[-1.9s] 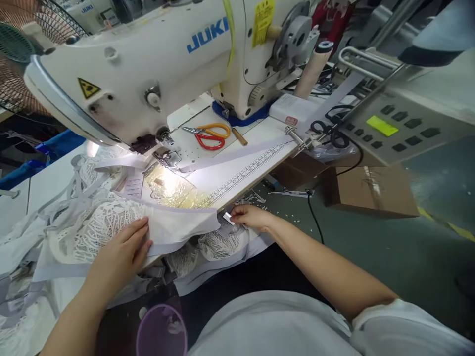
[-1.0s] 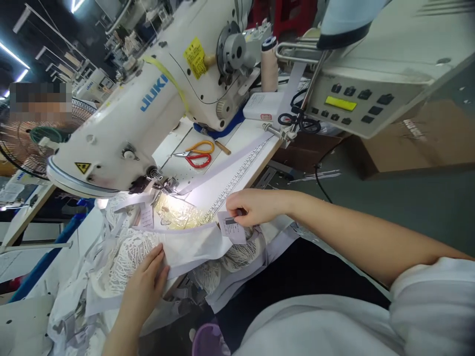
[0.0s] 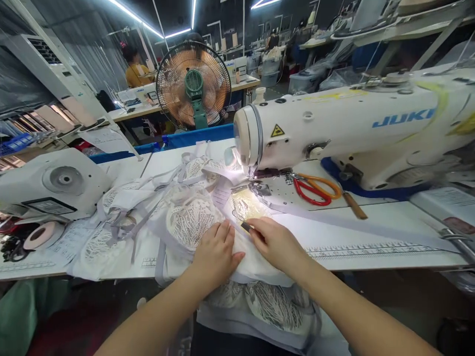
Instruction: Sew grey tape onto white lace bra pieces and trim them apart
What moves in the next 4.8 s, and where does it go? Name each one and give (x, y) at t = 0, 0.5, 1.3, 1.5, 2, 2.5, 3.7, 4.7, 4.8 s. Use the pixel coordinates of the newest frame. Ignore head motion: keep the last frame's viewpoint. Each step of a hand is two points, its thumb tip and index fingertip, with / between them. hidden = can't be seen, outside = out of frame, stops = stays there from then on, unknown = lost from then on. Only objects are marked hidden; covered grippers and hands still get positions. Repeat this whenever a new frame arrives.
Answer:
white lace bra piece: (204, 227) (205, 228) (204, 230) (205, 230) (204, 228) (204, 228) (204, 230) (193, 224) (193, 226)
small flat metal blade: (246, 226) (231, 218) (232, 224) (237, 225) (231, 219) (234, 224) (239, 231) (247, 237) (238, 228)
left hand: (242, 252)/(234, 228) (245, 258)/(238, 230) (246, 259)/(238, 231) (245, 260)/(237, 232) (244, 258)/(237, 232) (243, 260)/(236, 234) (243, 274)/(242, 246) (236, 259)/(229, 227) (238, 260)/(229, 227)
right hand: (253, 232)/(245, 229) (237, 221)/(232, 221) (237, 228)/(238, 232) (243, 230)/(243, 236) (236, 224)/(236, 229) (241, 227)/(240, 233) (248, 235)/(242, 234) (252, 240)/(249, 243) (247, 231)/(246, 237)

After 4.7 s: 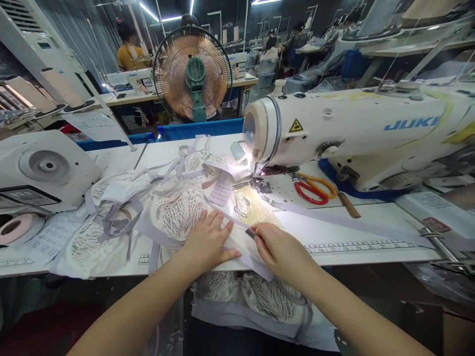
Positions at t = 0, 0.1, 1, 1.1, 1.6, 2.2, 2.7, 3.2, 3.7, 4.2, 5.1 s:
small flat metal blade: (251, 233) (242, 224) (246, 219) (243, 220) (244, 223) (242, 222) (261, 226) (251, 225) (273, 231) (267, 231) (272, 232)
left hand: (239, 255)/(231, 223) (241, 256)/(231, 223) (241, 257)/(234, 224) (245, 259)/(235, 225) (249, 266)/(246, 228) (250, 268)/(246, 228) (249, 266)/(247, 228) (269, 275)/(260, 237) (268, 275)/(263, 236) (272, 281)/(271, 239) (268, 279)/(270, 238)
right hand: (257, 236)/(252, 239) (251, 227)/(249, 232) (256, 222)/(250, 225) (252, 222)/(246, 224) (253, 226)/(249, 229) (251, 225)/(244, 224) (274, 231)/(265, 233) (262, 230)/(256, 233) (288, 239)/(279, 241) (279, 238)/(270, 238) (286, 239)/(274, 236)

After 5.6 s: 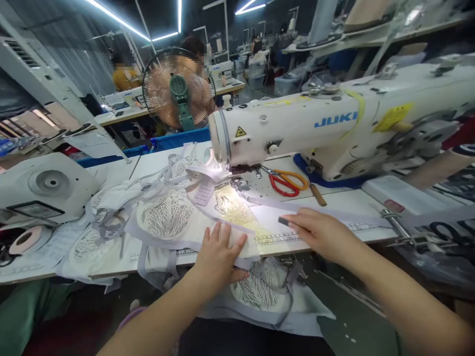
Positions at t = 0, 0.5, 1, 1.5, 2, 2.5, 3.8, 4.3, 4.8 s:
white lace bra piece: (182, 220) (192, 239) (194, 239) (194, 237) (195, 237) (193, 238) (195, 239) (195, 236) (194, 231)
small flat metal blade: (284, 221) (293, 215) hidden hidden hidden hidden hidden hidden hidden
left hand: (248, 278)/(246, 236) (220, 255)/(220, 240) (221, 254)/(222, 238) (221, 254)/(222, 237) (222, 254)/(223, 237) (223, 255)/(224, 238) (225, 256)/(227, 238) (228, 259)/(226, 241) (225, 250)/(229, 234)
right hand: (292, 222)/(281, 221) (284, 215)/(281, 210) (246, 244)/(242, 248) (240, 245)/(238, 251) (242, 242)/(240, 249) (246, 242)/(241, 248) (236, 231)/(239, 238) (326, 195)/(332, 199) (321, 191)/(328, 187)

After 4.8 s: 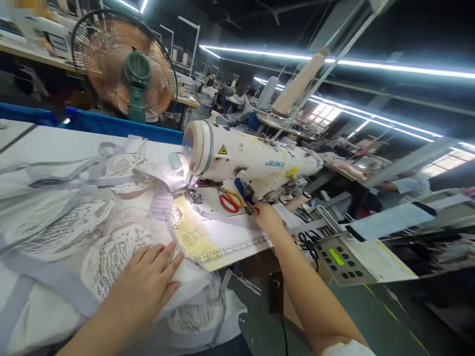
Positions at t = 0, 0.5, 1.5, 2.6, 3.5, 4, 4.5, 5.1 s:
white lace bra piece: (134, 257) (135, 267) (139, 257) (131, 264) (131, 266) (133, 262) (132, 265) (133, 269)
small flat metal blade: hidden (248, 210) (184, 258) (189, 252) (196, 245) (185, 252) (192, 250) hidden
left hand: (176, 277)/(182, 256) (181, 291)/(179, 260) (172, 298)/(180, 264) (175, 288)/(176, 263) (169, 275)/(179, 260) stops
right hand: (250, 211)/(253, 208) (246, 215)/(248, 217) (188, 262)/(182, 259) (189, 266)/(191, 271) (198, 249)/(191, 246) (188, 252)/(189, 261) (196, 251)/(188, 248) (223, 222)/(221, 227)

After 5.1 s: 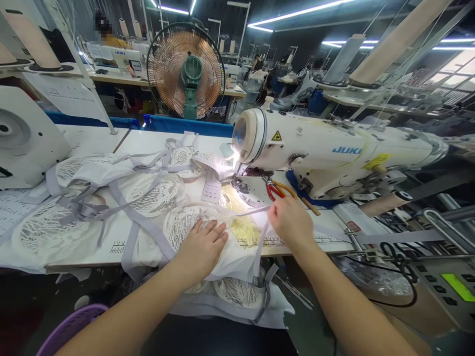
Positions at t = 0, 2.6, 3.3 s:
white lace bra piece: (193, 232) (208, 237) (228, 237)
small flat metal blade: hidden outside (338, 176)
narrow grey tape strip: (249, 213) (425, 349) (293, 193)
left hand: (219, 245)/(227, 236) (239, 227)/(241, 211) (273, 242)/(265, 245)
right hand: (272, 210)/(270, 215) outside (324, 187)/(313, 187)

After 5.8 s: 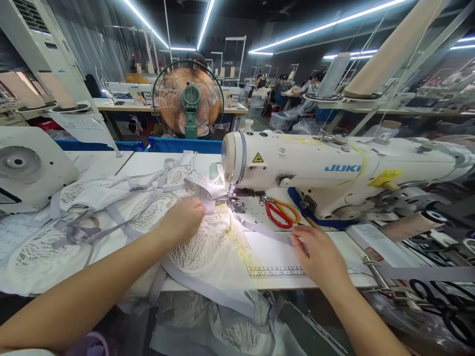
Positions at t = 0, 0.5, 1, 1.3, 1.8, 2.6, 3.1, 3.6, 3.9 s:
white lace bra piece: (202, 247) (204, 241) (210, 250) (215, 254) (213, 255) (213, 257) stops
left hand: (203, 215)/(203, 217) (193, 202)/(198, 201) (210, 214)/(220, 210) (228, 236)/(229, 217) stops
right hand: (290, 237)/(285, 237) (231, 243)/(221, 235) (237, 243)/(228, 240) (242, 244)/(231, 237) (244, 240)/(237, 240) (243, 246)/(232, 234) (241, 245)/(233, 238) (243, 231)/(234, 216) (239, 233)/(231, 212)

